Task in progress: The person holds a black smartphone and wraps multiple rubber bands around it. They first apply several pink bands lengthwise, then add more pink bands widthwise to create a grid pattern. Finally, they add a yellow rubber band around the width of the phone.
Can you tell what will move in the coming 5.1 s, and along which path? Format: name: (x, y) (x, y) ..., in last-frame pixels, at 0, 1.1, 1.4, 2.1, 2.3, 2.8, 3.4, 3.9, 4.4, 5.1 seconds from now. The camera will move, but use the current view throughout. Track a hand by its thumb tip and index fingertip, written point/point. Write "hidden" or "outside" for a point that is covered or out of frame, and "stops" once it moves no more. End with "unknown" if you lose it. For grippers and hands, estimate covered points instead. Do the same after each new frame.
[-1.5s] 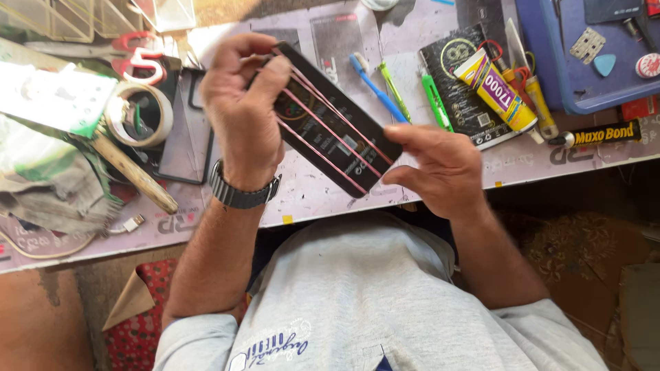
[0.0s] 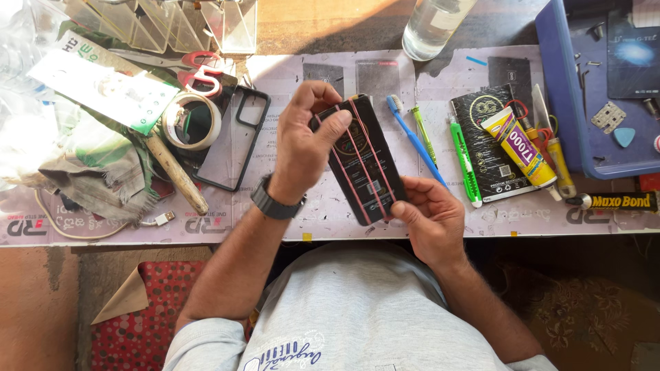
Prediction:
black smartphone: (358, 160) (355, 247) (357, 247) (357, 166) (346, 162) (349, 155) (356, 158) (376, 186) (388, 201) (401, 220)
pink rubber band: (358, 160) (357, 247) (359, 247) (357, 166) (346, 164) (349, 159) (355, 161) (376, 187) (386, 201) (399, 222)
left hand: (347, 118)/(341, 106) (389, 204)/(390, 197) (391, 207)/(395, 199) (347, 110)/(354, 107) (322, 101)/(329, 99) (317, 101)/(321, 98) (324, 104)/(327, 99) (346, 136)/(359, 126) (346, 152)/(379, 160) (350, 203)/(366, 186)
right hand: (396, 208)/(397, 181) (407, 237)/(401, 205) (408, 239)/(404, 207) (379, 232)/(390, 175) (389, 220)/(387, 185) (393, 205)/(394, 182) (389, 206)/(397, 165) (409, 193)/(411, 170) (420, 191)/(416, 173) (431, 200)/(430, 185)

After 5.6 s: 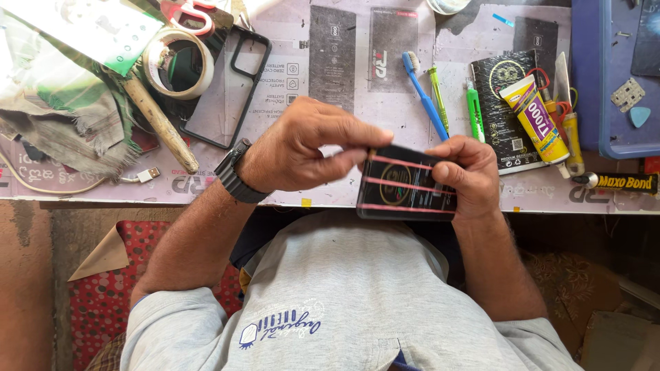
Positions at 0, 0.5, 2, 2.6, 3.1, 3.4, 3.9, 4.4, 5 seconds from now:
black smartphone: (408, 185) (399, 135) (371, 117) (375, 100) (367, 114) (364, 115) (354, 138) (355, 162) (354, 141)
pink rubber band: (406, 187) (399, 135) (371, 117) (382, 81) (367, 114) (364, 115) (354, 138) (363, 161) (360, 141)
pink rubber band: hidden hidden hidden (381, 106) (463, 91) (440, 95) (407, 121) (383, 144) (393, 150)
left hand: (362, 153)/(385, 134) (357, 119)/(384, 55) (370, 127)/(381, 117) (380, 119)/(379, 114) (360, 118)/(371, 88) (354, 123)/(357, 78) (362, 142)/(370, 100) (358, 175)/(380, 144) (357, 146)/(373, 97)
right hand: (440, 166)/(437, 152) (433, 136)/(427, 128) (556, 58)/(544, 53) (391, 115)/(398, 87) (435, 94)/(453, 80) (423, 104)/(423, 84) (391, 127)/(395, 112) (368, 176)/(371, 123) (397, 206)/(428, 211)

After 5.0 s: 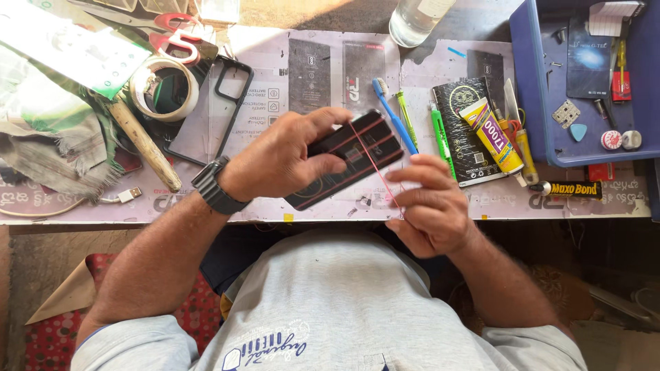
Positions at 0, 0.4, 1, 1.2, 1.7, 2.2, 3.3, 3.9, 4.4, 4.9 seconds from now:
black smartphone: (340, 160) (289, 111) (342, 161) (355, 209) (342, 238) (327, 179) (345, 236) (342, 183) (345, 194) (345, 201)
pink rubber band: (345, 160) (291, 111) (356, 155) (371, 208) (342, 239) (327, 180) (344, 244) (342, 184) (345, 196) (346, 203)
pink rubber band: (375, 167) (353, 146) (397, 167) (384, 190) (369, 225) (352, 175) (364, 238) (358, 176) (355, 176) (358, 185)
left hand: (343, 164)/(355, 120) (289, 109)/(293, 64) (332, 182)/(348, 153) (370, 225)/(390, 212) (368, 237)/(372, 201) (336, 162)/(331, 140) (359, 238)/(367, 205) (336, 170)/(331, 152) (341, 179)/(347, 150) (344, 190)/(351, 161)
right hand: (382, 218)/(411, 222) (429, 236)/(437, 234) (517, 200)/(429, 157) (429, 192)/(385, 151) (389, 236)/(371, 166) (416, 286)/(379, 239) (382, 240)/(358, 197) (380, 208)/(391, 197) (372, 196)/(382, 172) (383, 192)/(390, 181)

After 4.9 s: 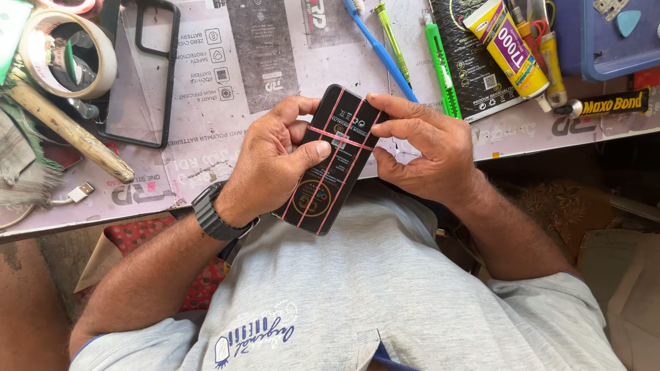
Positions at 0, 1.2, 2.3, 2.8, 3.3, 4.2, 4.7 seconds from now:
black smartphone: (327, 161) (372, 194) (370, 195) (366, 198) (365, 197) (322, 106) (308, 110)
pink rubber band: (329, 163) (375, 193) (370, 195) (367, 198) (367, 198) (323, 109) (326, 112)
pink rubber band: (341, 138) (368, 160) (371, 157) (374, 160) (371, 154) (362, 81) (357, 100)
left hand: (324, 146)/(330, 107) (342, 182)/(344, 115) (345, 162)/(351, 122) (342, 152)/(355, 123) (344, 165)/(353, 120) (332, 93)/(350, 56) (345, 100)/(351, 57)
right hand: (373, 143)/(379, 130) (390, 153)/(382, 105) (399, 168)/(383, 109) (408, 156)/(391, 133) (405, 154)/(391, 132) (547, 38)/(551, 32) (558, 16)/(570, 25)

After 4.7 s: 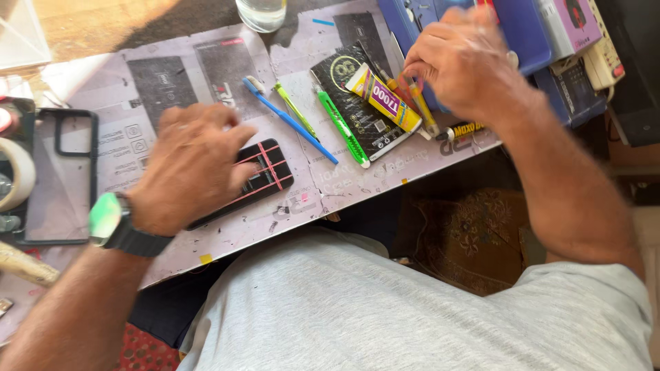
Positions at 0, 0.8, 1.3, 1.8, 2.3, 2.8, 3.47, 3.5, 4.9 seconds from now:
black smartphone: (229, 185) (223, 188) (230, 190) (232, 198) (222, 187) (221, 187) (228, 183) (228, 183) (272, 237)
pink rubber band: (245, 183) (245, 179) (235, 190) (243, 194) (238, 182) (242, 180) hidden hidden (289, 230)
pink rubber band: (270, 166) (259, 170) (268, 168) (277, 174) hidden hidden hidden hidden (334, 231)
pink rubber band: (410, 85) (282, 167) (276, 149) (259, 170) (250, 171) (255, 169) (241, 157) (238, 156) (296, 206)
left hand: (260, 169)/(255, 133) (259, 189)/(233, 154) (235, 202)/(203, 171) (231, 203)/(227, 190) (224, 180)/(219, 171) (228, 179)/(222, 164) (233, 189)/(235, 182) (231, 189)/(234, 183) (281, 271)/(280, 261)
right hand: (404, 69)/(416, 74) (275, 166)/(284, 154) (261, 169)/(274, 134) (260, 199)/(238, 150) (249, 186)/(225, 146) (254, 187)/(234, 137) (246, 190)/(224, 150) (246, 190)/(223, 150) (376, 190)/(301, 159)

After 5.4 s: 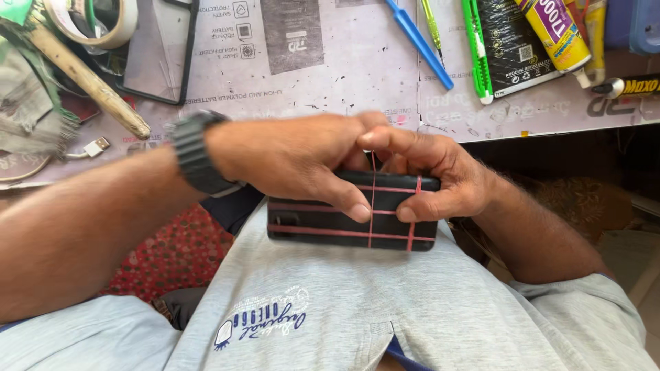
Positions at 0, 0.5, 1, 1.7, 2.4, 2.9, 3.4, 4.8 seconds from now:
black smartphone: (353, 210) (328, 113) (358, 81) (348, 210) (343, 108) (353, 105) (333, 130) (322, 90)
pink rubber band: (345, 209) (328, 115) (358, 84) (350, 214) (343, 110) (353, 105) (335, 132) (326, 91)
pink rubber band: (415, 213) (373, 79) (378, 56) (409, 220) (386, 68) (386, 54) (369, 91) (365, 73)
pink rubber band: (372, 198) (347, 119) (366, 119) (370, 203) (356, 101) (354, 97) (347, 125) (335, 84)
left hand: (361, 216)/(383, 171) (321, 105)/(316, 56) (327, 102)/outside (345, 227)/(380, 181) (332, 103)/(325, 84) (330, 98)/(326, 57) (323, 89)/(322, 114) (327, 92)/(322, 44)
right hand: (404, 211)/(361, 137) (409, 227)/(387, 189) (538, 190)/(462, 136) (399, 209)/(361, 156) (390, 139)/(398, 109) (379, 148)/(416, 31) (380, 141)/(391, 79) outside

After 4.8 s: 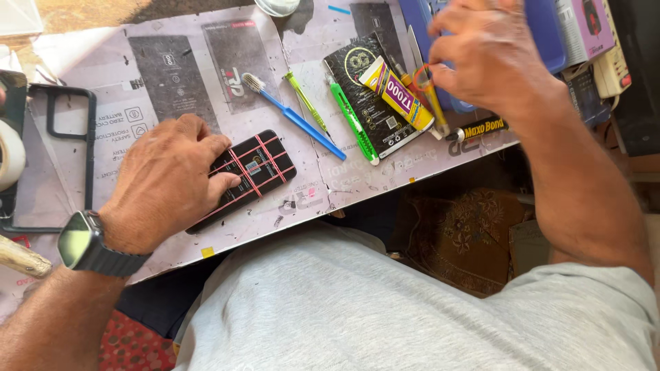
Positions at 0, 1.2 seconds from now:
pink rubber band: (423, 77) (282, 154)
left hand: (241, 181)/(226, 143) (249, 207)/(199, 168)
right hand: (433, 66)/(440, 67) (269, 166)/(280, 139)

